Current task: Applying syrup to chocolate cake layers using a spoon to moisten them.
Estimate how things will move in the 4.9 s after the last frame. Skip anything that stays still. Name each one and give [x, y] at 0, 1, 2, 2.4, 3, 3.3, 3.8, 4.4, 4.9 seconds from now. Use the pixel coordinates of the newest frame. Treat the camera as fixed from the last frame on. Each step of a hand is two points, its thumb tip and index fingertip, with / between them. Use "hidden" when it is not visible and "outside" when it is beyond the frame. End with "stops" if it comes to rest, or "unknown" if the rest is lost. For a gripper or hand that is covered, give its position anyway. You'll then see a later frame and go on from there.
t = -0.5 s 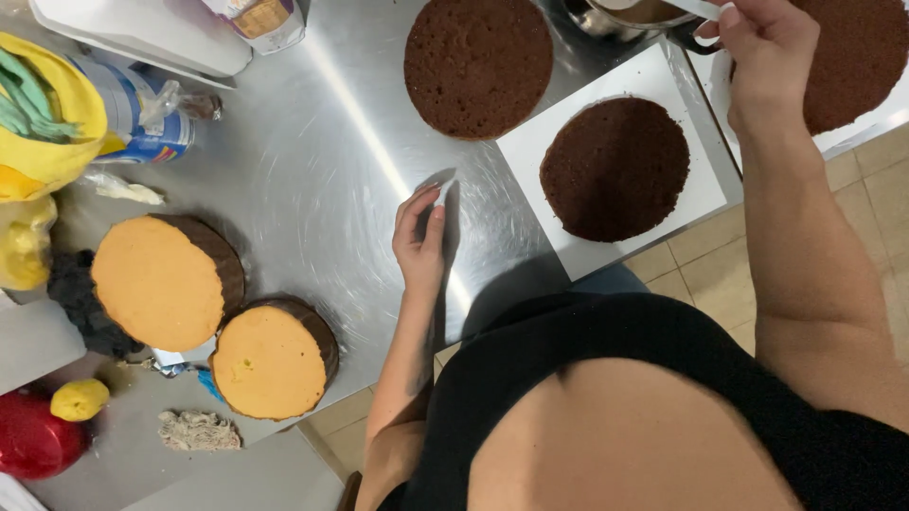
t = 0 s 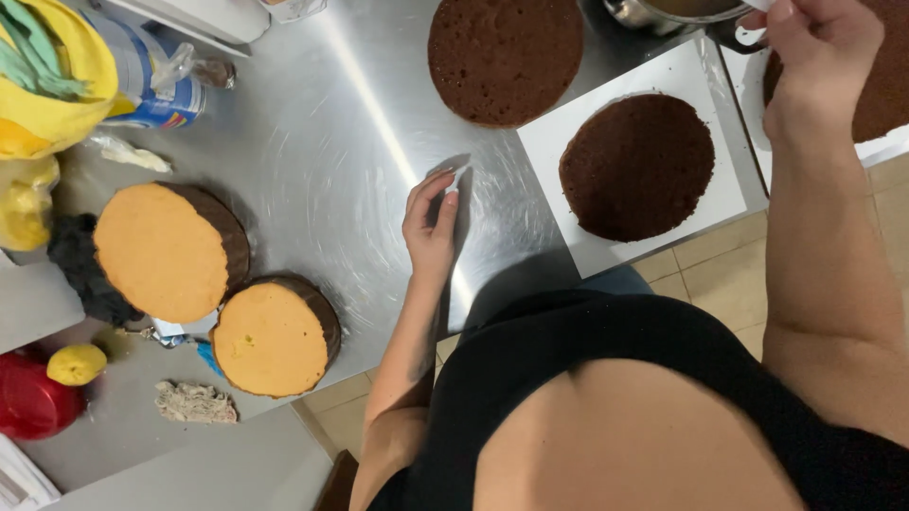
white plastic spoon: [757, 4] [631, 47] [499, 75] [605, 44] [744, 4] [773, 1] [730, 12] [554, 93] hidden
right hand: [782, 3]/outside [692, 70]/[683, 51] [548, 84]/[538, 66] outside [787, 9]/[775, 2] [802, 4]/outside [770, 18]/outside [616, 98]/[607, 80] [569, 11]/[587, 31]

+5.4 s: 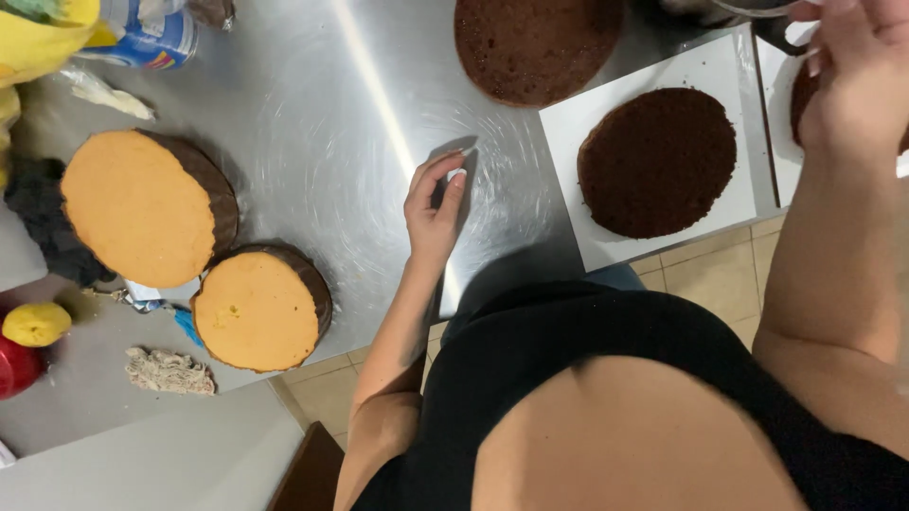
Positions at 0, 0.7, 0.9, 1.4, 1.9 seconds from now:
right hand: outside outside [840, 4]/[842, 13] [851, 40]/[858, 46] [707, 39]/[707, 16]

